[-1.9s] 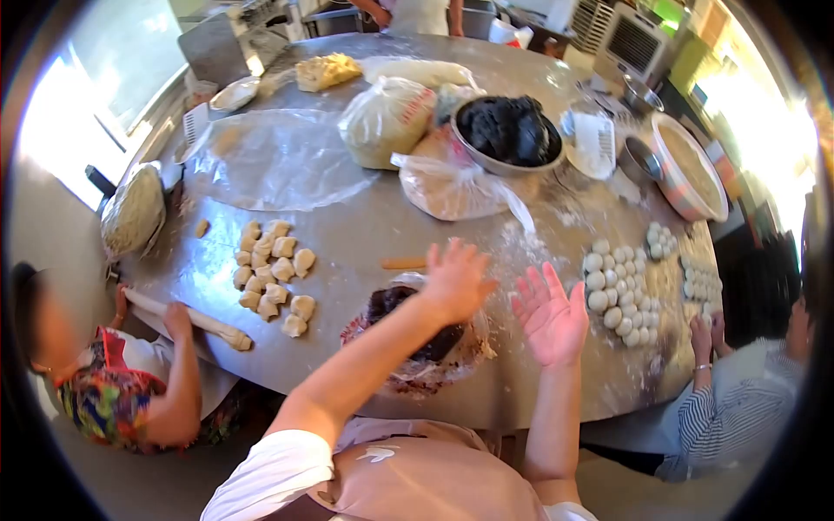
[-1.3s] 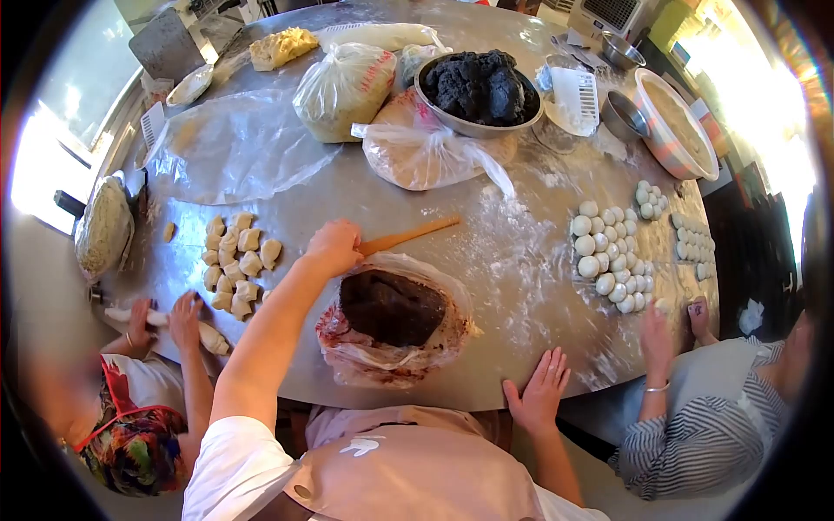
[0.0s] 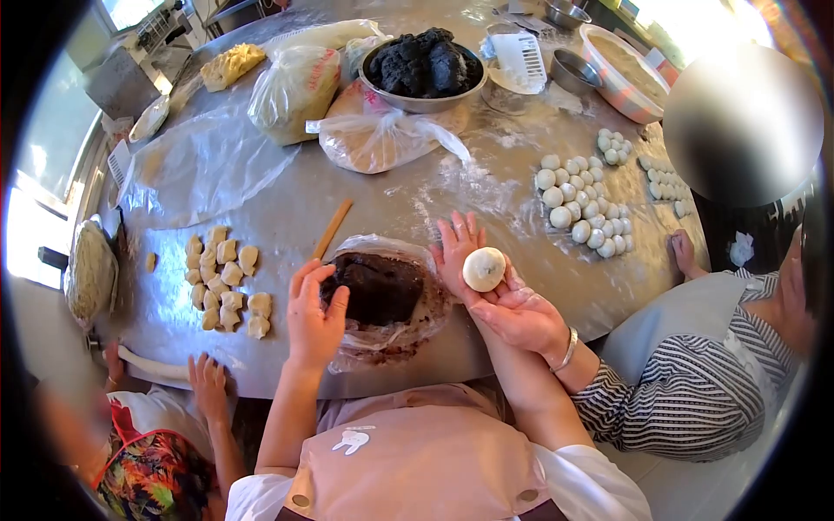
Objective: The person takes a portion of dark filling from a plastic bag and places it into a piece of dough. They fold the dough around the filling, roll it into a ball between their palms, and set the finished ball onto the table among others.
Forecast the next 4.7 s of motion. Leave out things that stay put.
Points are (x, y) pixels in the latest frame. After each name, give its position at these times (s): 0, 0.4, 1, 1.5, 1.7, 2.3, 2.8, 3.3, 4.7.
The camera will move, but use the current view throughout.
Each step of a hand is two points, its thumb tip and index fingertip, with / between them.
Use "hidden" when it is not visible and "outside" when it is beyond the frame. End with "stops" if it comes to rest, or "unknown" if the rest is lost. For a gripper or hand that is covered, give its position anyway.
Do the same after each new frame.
white filled dough ball: (483, 268) (483, 268) (490, 286) (443, 287) (366, 287) (262, 325) (260, 326) (275, 332) (314, 318)
left hand: (343, 289)/(332, 273) (412, 306)/(405, 279) (491, 300)/(479, 270) (458, 288)/(443, 267) (380, 284)/(383, 259) (253, 310)/(273, 293) (256, 317)/(268, 292) (310, 340)/(259, 302) (323, 321)/(320, 303)
right hand: (440, 248)/(449, 218) (482, 311)/(479, 277) (488, 316)/(482, 280) (492, 328)/(474, 297) (448, 264)/(454, 238) (449, 261)/(454, 235) (355, 293)/(359, 266) (314, 331)/(312, 315) (340, 324)/(326, 301)

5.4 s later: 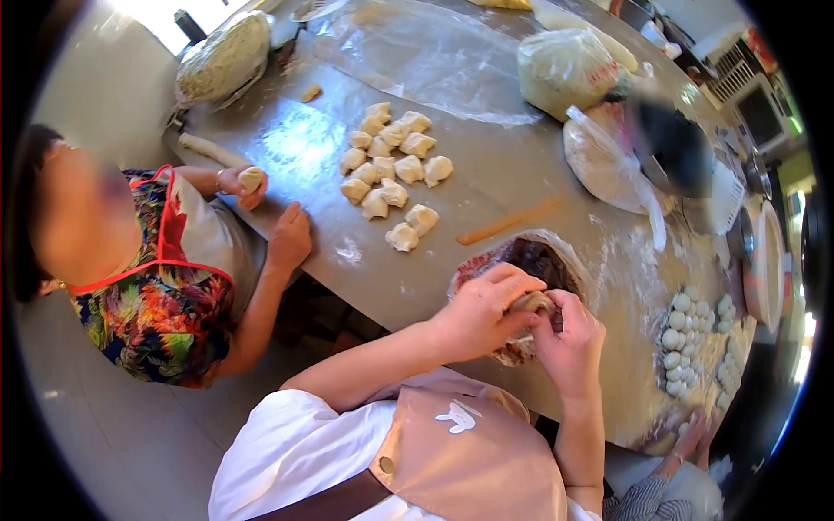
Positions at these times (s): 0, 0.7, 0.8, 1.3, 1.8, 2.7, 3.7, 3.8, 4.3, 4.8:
white filled dough ball: (530, 305) (558, 316) (565, 309) (564, 309) (581, 319) (594, 346) (626, 370) (626, 369) (624, 368) (625, 355)
left hand: (533, 319)/(542, 287) (541, 298)/(555, 281) (546, 292)/(556, 275) (554, 317)/(559, 307) (565, 322)/(576, 297) (587, 344)/(591, 335) (624, 348)/(627, 350) (623, 347)/(627, 349) (621, 351)/(628, 348) (634, 352)/(628, 354)
right hand: (544, 312)/(552, 296) (579, 324)/(578, 314) (585, 321)/(584, 311) (581, 319)/(593, 309) (606, 319)/(598, 316) (608, 347)/(607, 343) (643, 378)/(637, 368) (644, 376)/(637, 366) (643, 374)/(638, 363) (631, 366)/(626, 360)

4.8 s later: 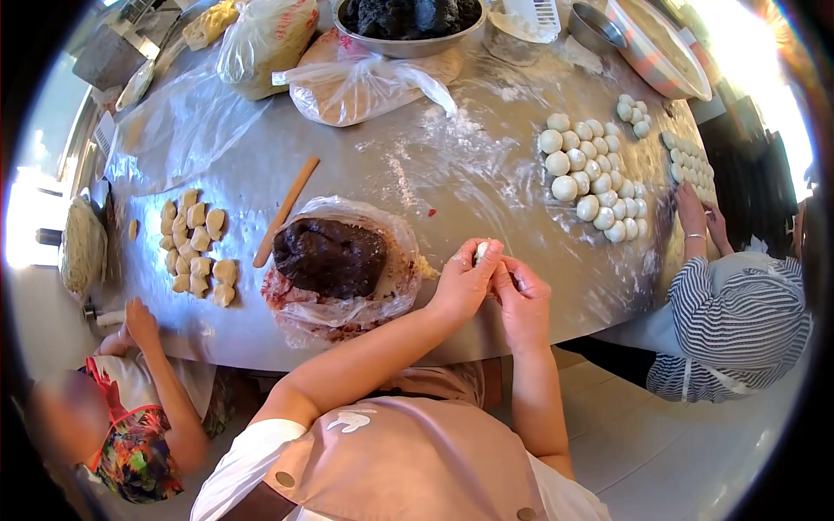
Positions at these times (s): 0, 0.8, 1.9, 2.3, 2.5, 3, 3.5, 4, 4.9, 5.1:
white filled dough ball: (485, 255) (495, 259) (411, 259) (455, 269) (487, 281) (491, 297) (485, 292) (486, 297) stops
left hand: (493, 245)/(499, 249) (505, 262)/(505, 246) (375, 233)/(412, 226) (442, 240)/(458, 241) (458, 254)/(474, 252) (474, 262)/(490, 266) (467, 281)/(473, 271) (485, 292)/(483, 284) (492, 287)/(495, 280) (483, 282)/(485, 281)
right hand: (499, 264)/(489, 260) (512, 264)/(502, 259) (425, 254)/(424, 246) (465, 260)/(458, 255) (511, 277)/(505, 270) (513, 281)/(504, 278) (494, 284)/(494, 283) (500, 295)/(500, 288) (490, 287)/(495, 273) (493, 281)/(496, 274)

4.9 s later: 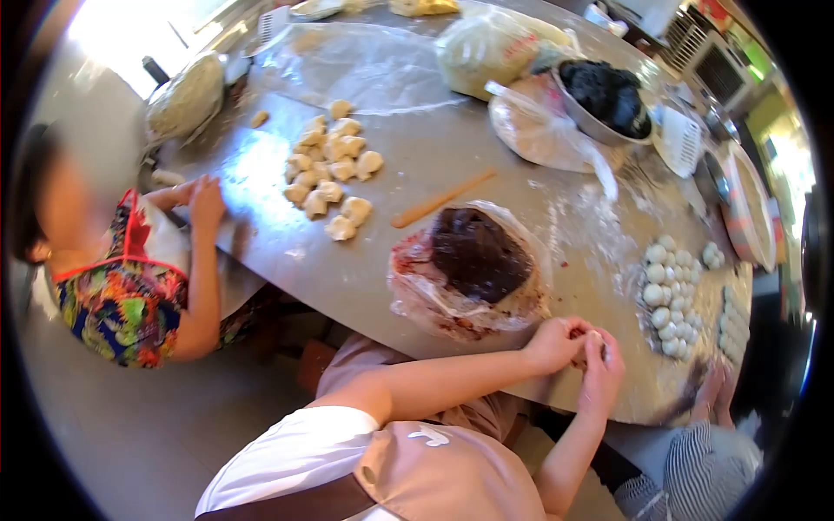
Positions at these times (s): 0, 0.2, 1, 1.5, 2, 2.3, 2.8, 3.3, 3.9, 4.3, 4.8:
white filled dough ball: (582, 346) (587, 348) (584, 351) (592, 350) (602, 355) (602, 362) (620, 350) (602, 335) (616, 343) (602, 336) (624, 335)
left hand: (593, 340)/(594, 336) (589, 333)/(587, 333) (592, 327)/(588, 333) (588, 320)/(585, 322) (591, 343)/(583, 330) (591, 344)/(579, 333) (587, 310)/(588, 317) (598, 343)/(594, 332) (588, 328)/(592, 325) stops
right hand: (594, 337)/(597, 330) (598, 334)/(598, 331) (598, 335)/(595, 332) (618, 338)/(603, 331) (583, 350)/(594, 341) (594, 363)/(601, 360) (627, 346)/(627, 347) (608, 333)/(603, 337) (632, 339)/(632, 329) (612, 340)/(612, 325) (635, 337)/(637, 328)

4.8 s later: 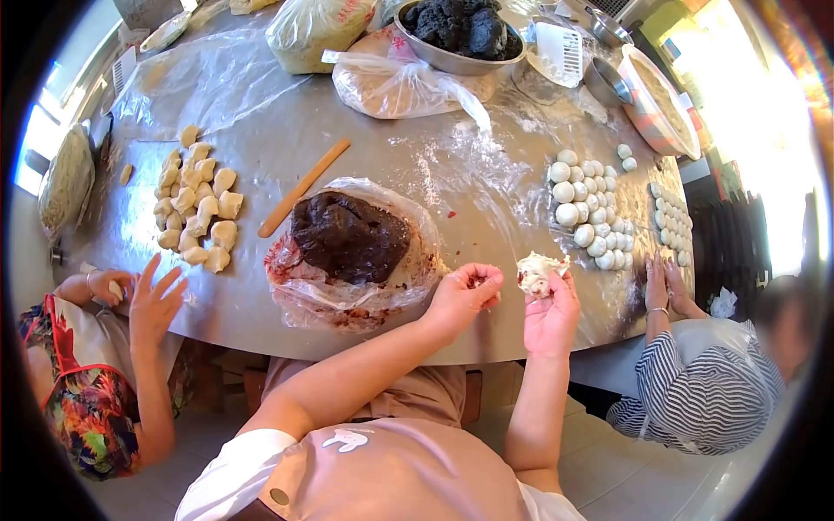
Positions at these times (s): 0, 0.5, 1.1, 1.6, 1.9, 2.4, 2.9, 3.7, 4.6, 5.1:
white filled dough ball: (540, 274) (523, 278) (544, 283) (531, 278) (531, 275) (532, 277) (526, 282) (509, 301) (522, 305) (536, 307)
clump of reddish filling and dough scraps: (478, 283) (481, 284) (480, 289) (484, 291) (482, 289) hidden hidden (483, 286) (492, 295) (487, 294)
left hand: (500, 280)/(497, 275) (503, 281)/(497, 281) (492, 279)/(495, 275) (507, 290)/(505, 286) (504, 285)/(502, 287) (513, 289)/(506, 298) (507, 296)/(512, 294) (503, 288)/(500, 281) (501, 295)/(510, 281) (500, 293)/(501, 284)
right hand: (554, 272)/(553, 261) (540, 279)/(533, 267) (568, 287)/(561, 273) (546, 283)/(544, 270) (548, 280)/(546, 268) (547, 281)/(544, 269) (514, 292)/(531, 272) (503, 309)/(506, 290) (521, 301)/(520, 296) (538, 303)/(535, 298)

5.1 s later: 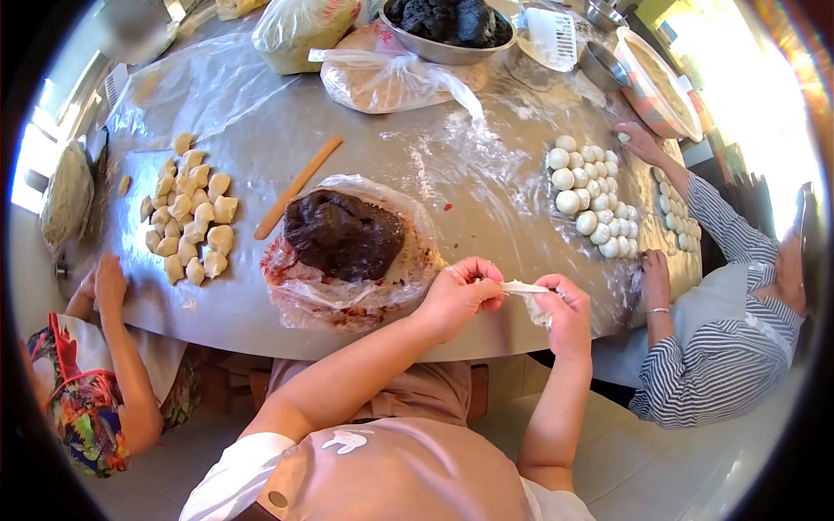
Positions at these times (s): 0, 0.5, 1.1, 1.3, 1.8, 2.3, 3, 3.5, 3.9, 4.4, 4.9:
white filled dough ball: (536, 300) (547, 279) (537, 260) stops
clump of reddish filling and dough scraps: (485, 287) (479, 285) (459, 273) (444, 266) (428, 268) (452, 271) hidden hidden hidden hidden (448, 288)
left hand: (499, 286)/(500, 277) (485, 274)/(489, 269) (464, 254)/(462, 256) (449, 225)/(445, 250) (416, 198)/(417, 244) (430, 221)/(468, 233) (437, 270)/(454, 280) (438, 306)/(452, 316) (437, 303)/(452, 312) (436, 299)/(450, 310) (434, 256)/(455, 263)
right hand: (539, 296)/(536, 290) (550, 272)/(560, 262) (505, 293)/(516, 267) (473, 286)/(486, 257) (467, 246)/(466, 238) (450, 283)/(457, 254) (483, 254)/(488, 242) (464, 271)/(471, 257) (466, 238)/(475, 226) (464, 261)/(468, 249) (446, 300)/(452, 273)

